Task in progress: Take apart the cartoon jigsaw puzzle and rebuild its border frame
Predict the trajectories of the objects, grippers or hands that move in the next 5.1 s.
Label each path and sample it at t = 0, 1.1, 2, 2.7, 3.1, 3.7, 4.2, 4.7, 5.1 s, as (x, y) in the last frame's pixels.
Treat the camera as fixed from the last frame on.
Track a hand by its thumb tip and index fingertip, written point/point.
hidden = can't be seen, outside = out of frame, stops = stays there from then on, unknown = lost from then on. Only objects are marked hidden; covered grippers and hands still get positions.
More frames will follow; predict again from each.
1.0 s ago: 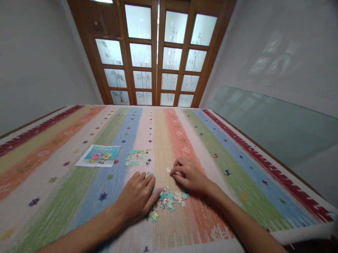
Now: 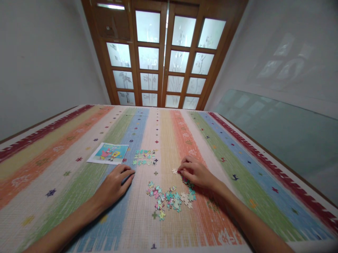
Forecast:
pink puzzle piece: hidden (185, 179) (181, 183) (180, 182) (178, 183) (173, 175) stops
left hand: (132, 175)/(134, 175) (133, 173)/(132, 170) (169, 192)/(176, 188) (175, 199)/(184, 186) (174, 197)/(180, 185) (173, 190)/(177, 186) (159, 174)/(160, 177) (136, 174)/(140, 176) (138, 176)/(138, 174)
right hand: (182, 171)/(178, 174) (188, 171)/(185, 174) (183, 184)/(183, 183) (182, 184)/(183, 184) (180, 184)/(180, 185) (182, 181)/(182, 184) (180, 180)/(180, 181) (182, 177)/(182, 179) (185, 174)/(184, 176)

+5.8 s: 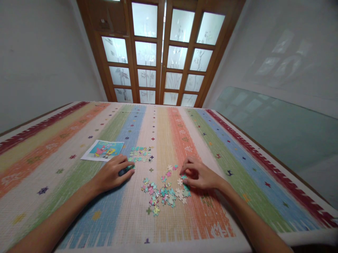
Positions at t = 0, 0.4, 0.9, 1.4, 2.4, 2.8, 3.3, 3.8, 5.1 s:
teal puzzle piece: hidden hidden hidden (183, 176) (185, 175) (180, 171) (140, 162) (139, 179) hidden
left hand: (132, 169)/(134, 167) (136, 174)/(141, 172) (148, 188)/(151, 187) (162, 186)/(167, 185) (182, 175)/(182, 177) (178, 172)/(179, 172) (140, 165)/(140, 164) (138, 181)/(139, 176) (138, 168)/(139, 171)
right hand: (185, 181)/(182, 178) (188, 179)/(184, 176) (188, 184)/(181, 180) (185, 177)/(184, 176) (193, 179)/(191, 177) (193, 179)/(190, 177) (193, 179)/(190, 177) (193, 179)/(190, 177) (190, 180)/(189, 179)

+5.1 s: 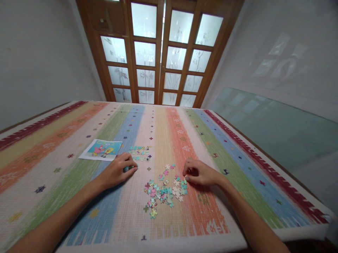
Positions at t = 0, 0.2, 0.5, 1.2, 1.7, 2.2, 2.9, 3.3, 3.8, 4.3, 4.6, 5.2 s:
pale green puzzle piece: hidden hidden hidden hidden hidden hidden (184, 181) (182, 178) (169, 173) (146, 164) (146, 167) hidden
left hand: (136, 167)/(137, 170) (139, 170)/(140, 173) (148, 184)/(150, 186) (147, 183)/(151, 186) (148, 183)/(151, 186) (147, 183)/(151, 185) (147, 183)/(151, 186) (147, 183)/(150, 185) (145, 181)/(148, 184) (144, 183)/(146, 184) (146, 181)/(149, 174) (144, 176)/(144, 175)
right hand: (187, 179)/(187, 178) (186, 181)/(186, 179) (185, 177)/(186, 176) (186, 177)/(185, 179) (183, 182)/(184, 181) (183, 183)/(185, 181) (186, 186)/(182, 182) (185, 180)/(185, 179) (170, 174)/(168, 173) (145, 169)/(144, 169) (158, 164)/(155, 165) (187, 183)/(185, 181)

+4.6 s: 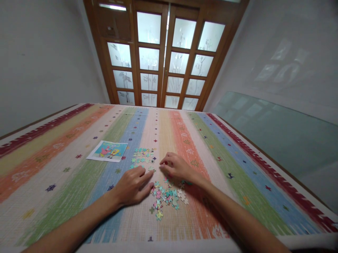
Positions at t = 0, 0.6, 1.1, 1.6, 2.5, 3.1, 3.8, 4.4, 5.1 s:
turquoise puzzle piece: (190, 174) (189, 174) (186, 171) (155, 170) stops
left hand: (151, 183)/(154, 176) (149, 178)/(149, 176) (148, 175)/(148, 176) (147, 174)/(149, 175) (147, 175)/(150, 175) (152, 186)/(158, 185) (153, 186)/(158, 185) (154, 190)/(161, 188) (174, 204)/(176, 195)
right hand: (162, 166)/(160, 167) (191, 186)/(189, 184) (184, 173)/(186, 173) (155, 174)/(159, 172) (178, 162)/(177, 164) (189, 174)/(179, 170) (175, 173)/(170, 173) (173, 174)/(169, 172) (182, 167)/(180, 168)

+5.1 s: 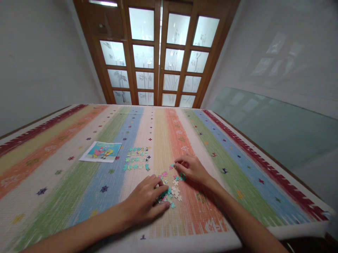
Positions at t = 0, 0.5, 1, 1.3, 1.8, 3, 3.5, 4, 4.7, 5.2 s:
teal and yellow puzzle piece: hidden hidden hidden hidden (169, 193) (121, 176) stops
teal puzzle piece: hidden hidden hidden hidden hidden hidden hidden (160, 192) (129, 178) (130, 177)
left hand: (168, 202)/(170, 193) (168, 197)/(168, 200) (168, 197)/(170, 199) (168, 198)/(171, 198) (167, 195)/(170, 197) (122, 178)/(121, 178) (131, 178)/(131, 177) (154, 192)/(157, 194) (125, 182)/(127, 177) (126, 181)/(131, 176)
right hand: (177, 165)/(175, 166) (178, 165)/(177, 167) (178, 165)/(177, 168) (178, 165)/(177, 168) (178, 165)/(177, 168) (172, 195)/(170, 194) (167, 188)/(167, 191) (164, 194)/(165, 196) (167, 183)/(170, 188) (170, 182)/(172, 185)

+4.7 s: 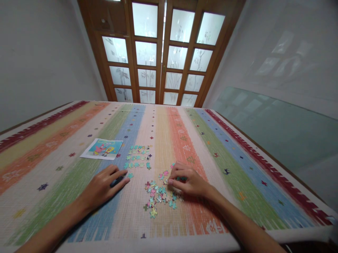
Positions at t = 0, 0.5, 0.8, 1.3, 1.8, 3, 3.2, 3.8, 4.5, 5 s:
pale green puzzle piece: hidden hidden hidden hidden (163, 189) (136, 172) (134, 171) (133, 174) (133, 174) hidden
light blue puzzle piece: hidden hidden hidden hidden hidden (171, 187) (168, 187) (161, 176) (140, 174) (140, 173)
left hand: (126, 180)/(127, 175) (127, 179)/(131, 174) (126, 178)/(130, 175) (159, 200)/(163, 198) (162, 194)/(161, 200) (134, 171)/(132, 177) (133, 171)/(130, 178) (126, 175)/(128, 175) (125, 174)/(129, 175) (131, 175)/(134, 174)
right hand: (168, 182)/(170, 187) (171, 181)/(173, 185) (177, 199)/(171, 191) (178, 189)/(172, 190) (181, 187)/(173, 189) (174, 185)/(177, 187) (171, 184)/(174, 187) (165, 177)/(166, 179) (144, 176)/(143, 177) (141, 176)/(144, 175)

